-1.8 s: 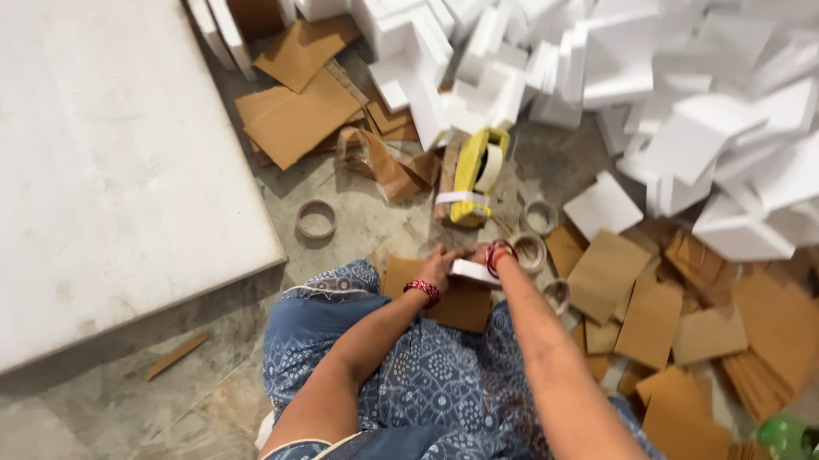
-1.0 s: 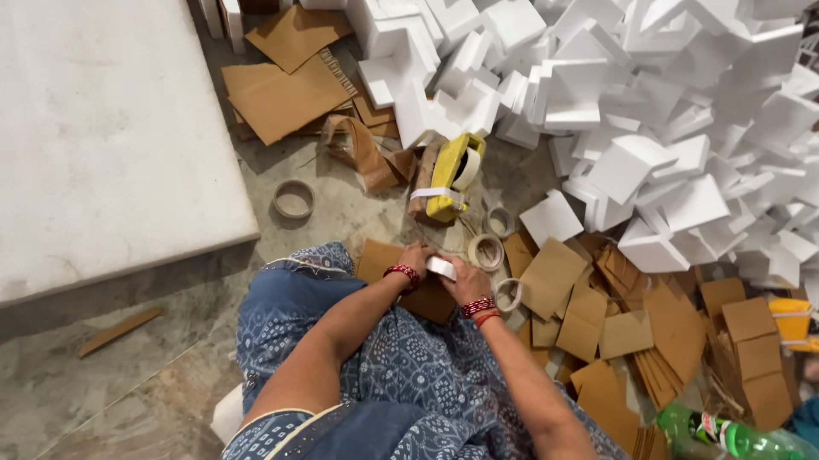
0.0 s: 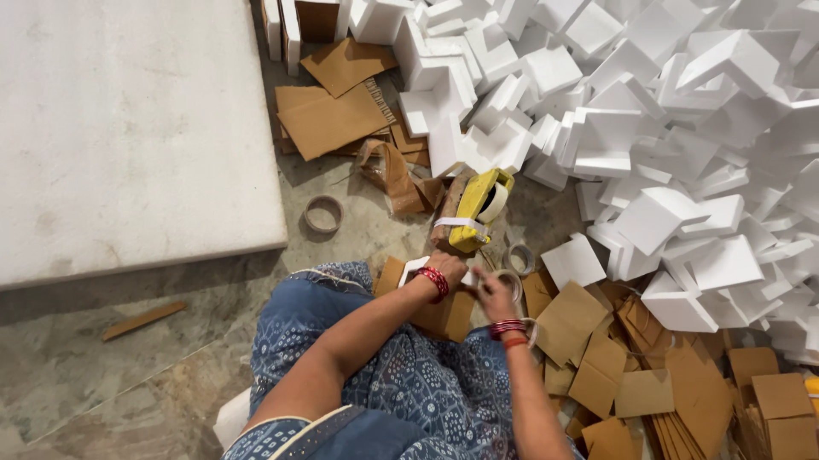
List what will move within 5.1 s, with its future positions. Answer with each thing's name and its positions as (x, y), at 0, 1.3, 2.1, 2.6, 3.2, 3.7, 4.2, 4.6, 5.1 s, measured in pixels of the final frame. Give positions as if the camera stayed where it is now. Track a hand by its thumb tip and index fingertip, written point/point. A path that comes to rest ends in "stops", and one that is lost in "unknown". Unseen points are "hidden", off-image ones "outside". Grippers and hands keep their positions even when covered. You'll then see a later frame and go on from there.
white foam corner with cardboard lining: (442, 277) (442, 290) (455, 294) (452, 308) (436, 308) (450, 297) (452, 298) (463, 304) (472, 306)
left hand: (461, 278)/(458, 276) (446, 283)/(457, 280) (447, 286)/(461, 277) (445, 289)/(461, 287) (437, 286)/(451, 278) (436, 287)/(450, 279) (436, 283)/(444, 269) (454, 290)/(460, 273) (456, 296)/(469, 279)
right hand: (473, 285)/(478, 266) (483, 286)/(483, 288) (450, 306)/(460, 305) (475, 307)/(478, 304) (442, 297)/(442, 296) (458, 294)/(466, 272) (489, 279)/(491, 271) (481, 230)/(480, 241) (450, 316)/(447, 316)

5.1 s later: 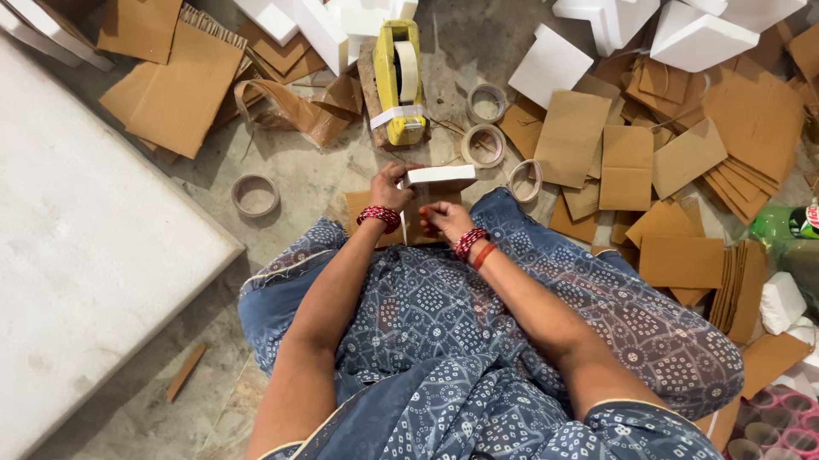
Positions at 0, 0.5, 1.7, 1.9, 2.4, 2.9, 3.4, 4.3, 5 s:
white foam corner with cardboard lining: (436, 192) (430, 191) (434, 213) (435, 213) (437, 184) (432, 189) (437, 183) (433, 178) (431, 216)
left hand: (415, 193)/(418, 167) (414, 194)/(413, 172) (404, 204)/(414, 177) (405, 203)/(412, 188) (419, 193)/(409, 175) (404, 185)/(407, 166) (409, 189)/(409, 173) (404, 187)/(408, 167) (402, 204)/(412, 190)
right hand: (425, 210)/(424, 210) (416, 204)/(413, 196) (430, 173)/(432, 175) (425, 165)/(422, 163) (454, 202)/(470, 165) (406, 105)/(411, 111) (441, 201)/(436, 204) (422, 205)/(421, 197) (410, 175)/(419, 177)

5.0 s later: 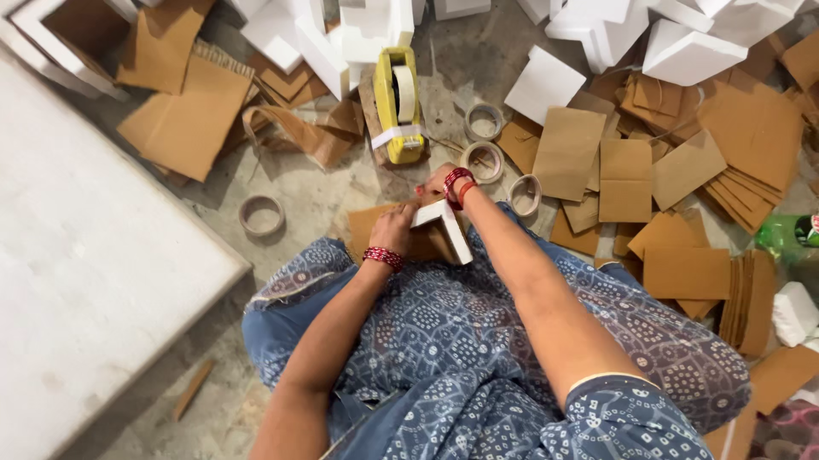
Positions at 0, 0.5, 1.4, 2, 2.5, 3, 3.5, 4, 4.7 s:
white foam corner with cardboard lining: (438, 227) (436, 229) (411, 180) (425, 254) hidden hidden hidden hidden hidden
white foam corner piece: (544, 84) (544, 84) (544, 84) (544, 84) (544, 84) (546, 55) (512, 76) (484, 141) (477, 158)
brown cardboard sheet with tape patch: (399, 235) (399, 235) (399, 235) (400, 228) (401, 223) (404, 214) (408, 208) (406, 216) (405, 214)
left hand: (407, 218)/(417, 203) (427, 242)/(442, 227) (384, 204)/(370, 181) (342, 216)/(356, 207) (362, 220)/(345, 205) (362, 221)/(339, 198) (356, 208)/(350, 182) (362, 217)/(343, 183) (354, 206)/(339, 177)
right hand: (416, 187)/(425, 188) (458, 189)/(471, 181) (421, 194)/(416, 189) (442, 238)/(433, 209) (615, 50)/(632, 12) (534, 79)/(563, 34) (510, 113)/(520, 85) (507, 114)/(525, 81) (470, 174)/(485, 140)

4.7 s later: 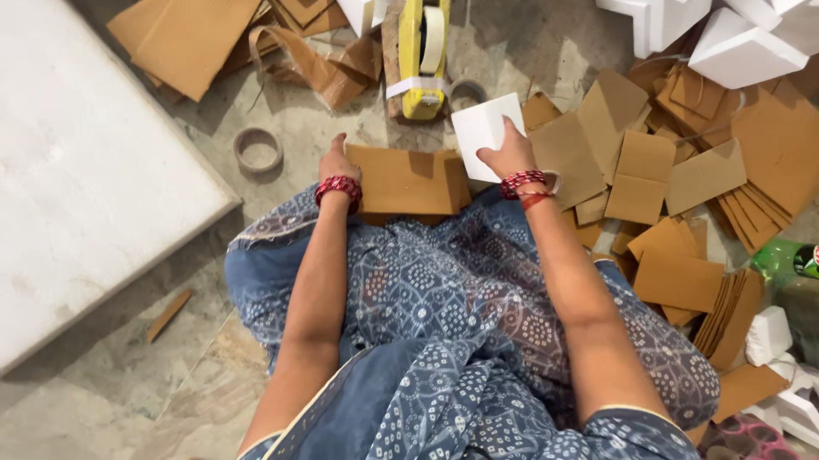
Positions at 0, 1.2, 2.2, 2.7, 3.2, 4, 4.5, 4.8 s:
white foam corner piece: (489, 135) (423, 158) (417, 184) (418, 178) (415, 185) (418, 174) (435, 169) (436, 168)
creased tan cardboard piece: (567, 158) (567, 158) (567, 158) (571, 152) (484, 159) (431, 190) stops
brown cardboard sheet with tape patch: (403, 181) (430, 198) stops
left hand: (352, 164)/(341, 131) (412, 179)/(399, 142) (386, 167)/(412, 144) (391, 161)/(415, 141) (398, 161)/(421, 142) (421, 164)/(431, 142) (427, 182)/(428, 145) (409, 165)/(419, 150)
right hand: (478, 151)/(499, 117) (407, 148)/(401, 147) (430, 193)/(433, 190) (553, 163)/(578, 139) (517, 169)/(507, 165) (445, 200)/(445, 189) (428, 178)/(441, 169) (453, 159)/(447, 161)

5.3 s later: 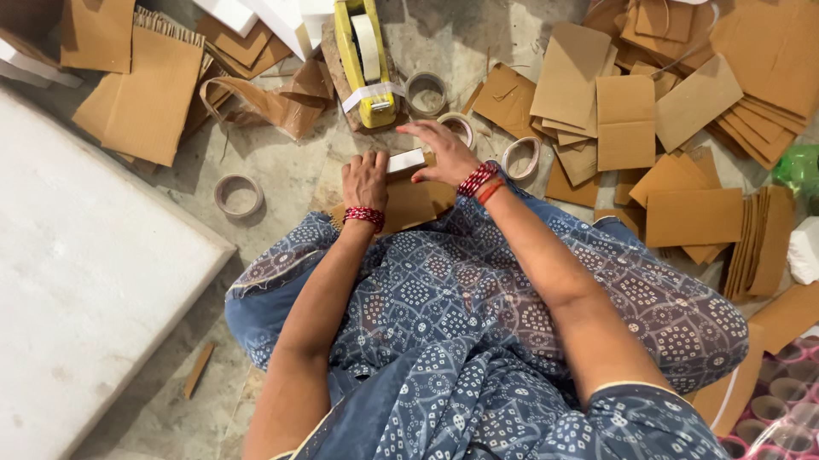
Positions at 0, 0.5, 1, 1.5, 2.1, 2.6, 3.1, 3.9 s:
right hand: (417, 181)/(406, 132) (399, 163)/(391, 144) (384, 77)/(390, 85) (416, 186)/(420, 183) (417, 170)/(418, 156) (386, 107)/(388, 113) (398, 158)/(402, 156) (417, 165)/(416, 148)

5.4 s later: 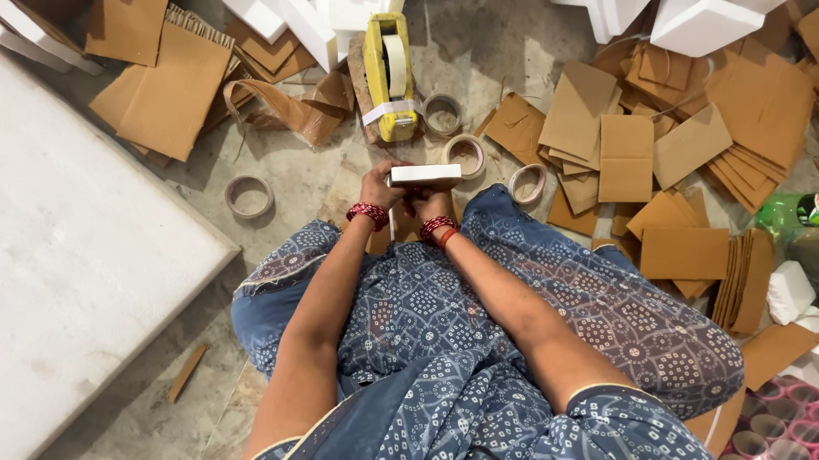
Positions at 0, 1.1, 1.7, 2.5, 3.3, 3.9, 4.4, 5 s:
white foam corner piece: (424, 180) (412, 181) (418, 179) (408, 175) (407, 179) (405, 188) stops
left hand: (408, 187)/(409, 168) (393, 183)/(387, 168) (407, 187)/(401, 165) (390, 183)/(405, 160) (396, 181)/(407, 165) (388, 191)/(403, 172) (390, 193)/(392, 178) (390, 190)/(394, 170)
right hand: (411, 197)/(410, 194) (411, 161)/(416, 160) (424, 182)/(425, 158) (428, 114)/(430, 112) (420, 200)/(425, 193) (412, 126)/(412, 130) (413, 185)/(413, 181) (420, 190)/(420, 167)

